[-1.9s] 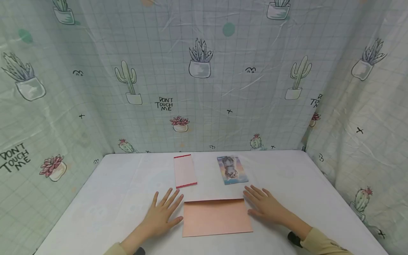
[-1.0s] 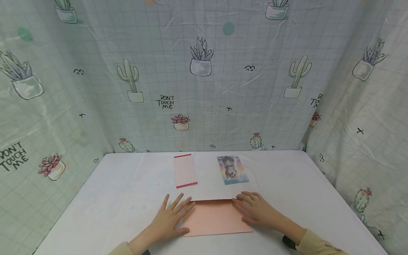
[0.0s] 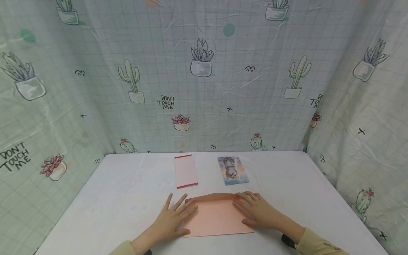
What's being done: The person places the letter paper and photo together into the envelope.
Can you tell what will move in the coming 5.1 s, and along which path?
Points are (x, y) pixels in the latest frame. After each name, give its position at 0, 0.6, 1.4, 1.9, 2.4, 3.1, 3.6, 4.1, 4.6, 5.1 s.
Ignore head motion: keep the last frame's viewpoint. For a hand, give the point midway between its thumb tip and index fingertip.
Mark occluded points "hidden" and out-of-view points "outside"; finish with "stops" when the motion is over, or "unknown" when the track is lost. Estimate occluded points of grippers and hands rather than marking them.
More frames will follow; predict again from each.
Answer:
kitten photo: (233, 171) (233, 171) (233, 171) (233, 171) (233, 171) (232, 172) (229, 169) (227, 169) (228, 175) (235, 184)
right hand: (236, 212) (236, 210) (236, 208) (236, 196) (238, 175) (233, 177) (232, 175) (238, 168) (246, 165) (250, 171)

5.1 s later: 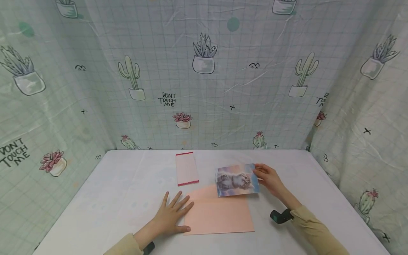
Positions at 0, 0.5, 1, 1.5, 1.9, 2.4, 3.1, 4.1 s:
kitten photo: (237, 181) (240, 183) (236, 187) (230, 189) (226, 190) (220, 190) (223, 192) (221, 195)
right hand: (253, 168) (253, 167) (248, 171) (240, 173) (236, 177) (231, 181) (234, 185) (231, 189)

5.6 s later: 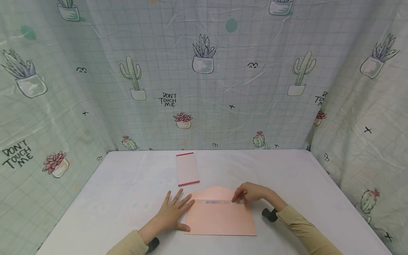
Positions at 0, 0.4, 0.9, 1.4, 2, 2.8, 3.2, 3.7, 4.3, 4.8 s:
red-bordered letter paper: (187, 169) (187, 169) (187, 169) (187, 169) (187, 169) (197, 166) (198, 165) (202, 162) (211, 170) (221, 181)
right hand: (240, 200) (237, 198) (226, 186) (204, 180) (188, 182) (185, 183) (187, 184) (206, 168) (227, 165) (238, 175)

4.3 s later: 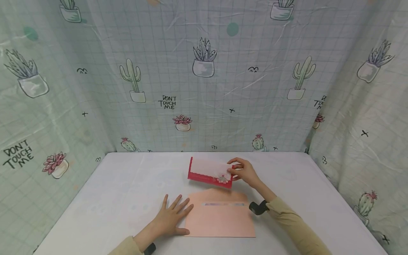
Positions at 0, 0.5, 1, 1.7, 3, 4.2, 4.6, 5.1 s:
red-bordered letter paper: (210, 172) (221, 183) (233, 186) (246, 185) (253, 187) (255, 186) stops
right hand: (226, 167) (237, 177) (251, 175) (263, 170) (269, 170) (271, 168) stops

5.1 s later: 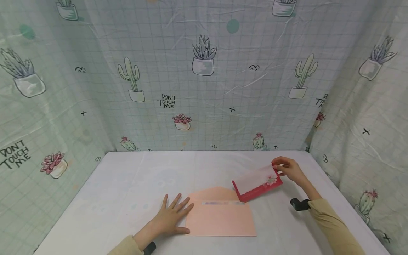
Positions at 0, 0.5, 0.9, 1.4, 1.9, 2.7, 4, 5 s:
red-bordered letter paper: (256, 183) (252, 186) (246, 189) (240, 192) (232, 193) (222, 195) (221, 197) (221, 201)
right hand: (272, 165) (267, 168) (260, 173) (254, 177) (248, 180) (236, 184) (237, 191) (237, 199)

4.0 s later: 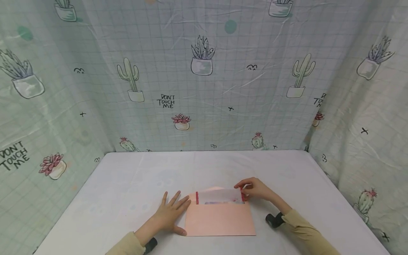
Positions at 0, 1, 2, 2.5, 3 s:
red-bordered letter paper: (220, 197) (220, 201) (211, 202) stops
right hand: (237, 191) (236, 199) (217, 202) (217, 204) (217, 208)

